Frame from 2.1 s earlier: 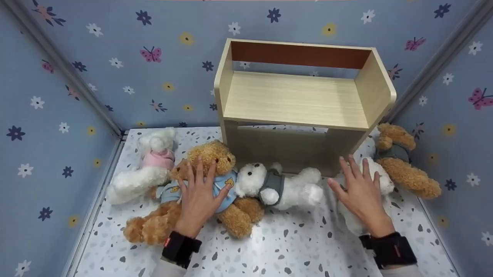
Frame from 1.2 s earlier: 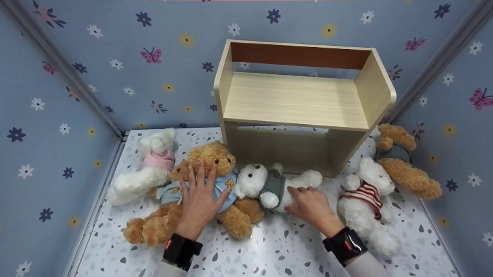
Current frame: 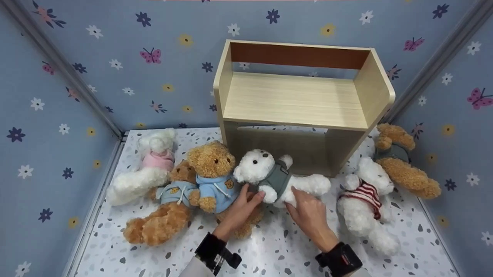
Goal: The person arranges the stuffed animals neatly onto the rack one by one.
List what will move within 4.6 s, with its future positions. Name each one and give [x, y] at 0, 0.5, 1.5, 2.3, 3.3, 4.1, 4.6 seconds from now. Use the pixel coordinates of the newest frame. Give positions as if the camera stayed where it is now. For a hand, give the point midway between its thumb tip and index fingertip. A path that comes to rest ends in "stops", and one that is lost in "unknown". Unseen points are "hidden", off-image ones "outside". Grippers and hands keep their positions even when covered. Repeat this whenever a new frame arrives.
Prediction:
white teddy bear in green sweater: [276, 183] [271, 180] [270, 181] [273, 178] [310, 146] [311, 139] [309, 141]
left hand: [249, 183] [249, 180] [245, 177] [249, 172] [249, 175] [246, 178] [246, 178]
right hand: [284, 191] [275, 197] [280, 180] [275, 177] [312, 150] [315, 138] [315, 145]

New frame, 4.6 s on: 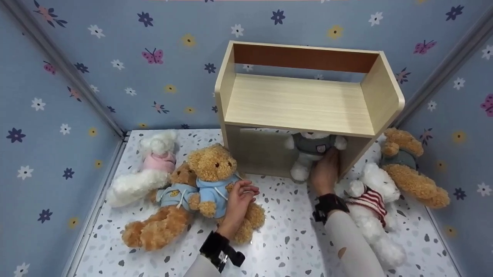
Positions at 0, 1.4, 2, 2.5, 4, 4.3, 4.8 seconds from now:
tan teddy bear in blue hoodie: [216, 195] [216, 195] [221, 194] [222, 192] [239, 196] [246, 198] [261, 202]
left hand: [247, 183] [229, 177] [203, 174] [202, 176] [214, 178] [220, 179] [237, 179]
right hand: [320, 150] [311, 173] [311, 175] [311, 176] [300, 178] [289, 180] [273, 187]

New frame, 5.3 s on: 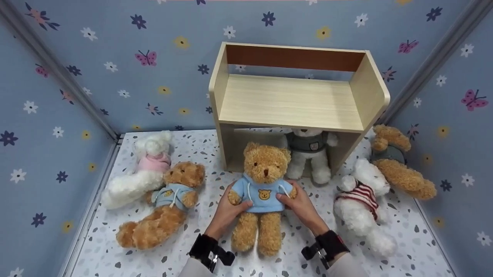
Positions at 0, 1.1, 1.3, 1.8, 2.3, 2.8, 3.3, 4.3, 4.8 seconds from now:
tan teddy bear in blue hoodie: [263, 194] [269, 155] [271, 148] [271, 144] [275, 145] stops
left hand: [240, 186] [240, 185] [238, 186] [237, 192] [238, 194] [236, 193] [230, 189] [175, 170] [167, 184]
right hand: [273, 186] [278, 151] [282, 142] [283, 136] [285, 140] [279, 151] [283, 161] [289, 168] [289, 171]

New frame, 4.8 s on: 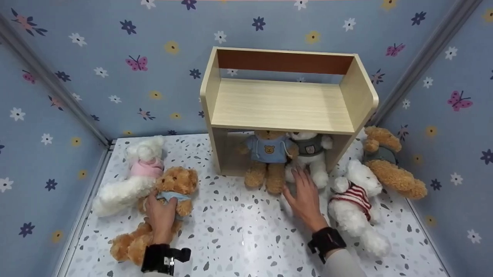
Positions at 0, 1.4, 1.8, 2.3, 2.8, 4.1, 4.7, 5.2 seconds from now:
brown teddy bear in light blue hoodie: [169, 202] [188, 215] [200, 212] [221, 207] [237, 201] [243, 183] [246, 159] [243, 145]
left hand: [160, 190] [178, 200] [187, 198] [207, 194] [221, 190] [225, 178] [223, 182] [223, 176]
right hand: [283, 174] [280, 177] [277, 179] [259, 190] [248, 192] [250, 178] [254, 157] [248, 148]

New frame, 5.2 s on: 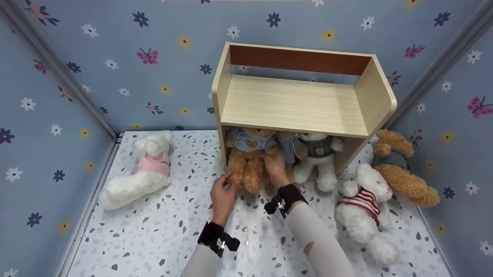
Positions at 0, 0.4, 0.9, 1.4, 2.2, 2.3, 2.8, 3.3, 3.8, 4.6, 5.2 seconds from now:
left hand: [230, 174] [233, 177] [236, 173] [236, 177] [216, 180] [213, 182] [208, 183] [206, 184] [205, 186] stops
right hand: [256, 147] [256, 143] [251, 161] [255, 159] [286, 172] [292, 173] [352, 171] [395, 186] [369, 197] [360, 205] [364, 201]

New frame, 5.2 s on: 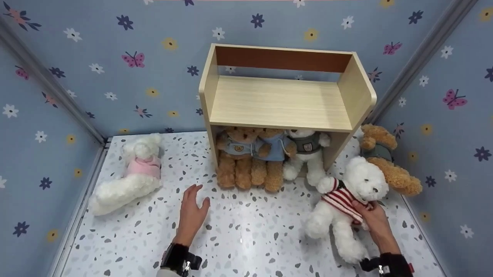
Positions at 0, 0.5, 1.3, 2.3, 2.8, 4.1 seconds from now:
white teddy bear in red striped sweater: [344, 202] [337, 203] [305, 198] [278, 193] [270, 190] [272, 176]
left hand: [200, 188] [208, 184] [233, 180] [262, 192] [253, 196] [252, 178]
right hand: [352, 194] [342, 192] [313, 184] [284, 180] [278, 184] [283, 169]

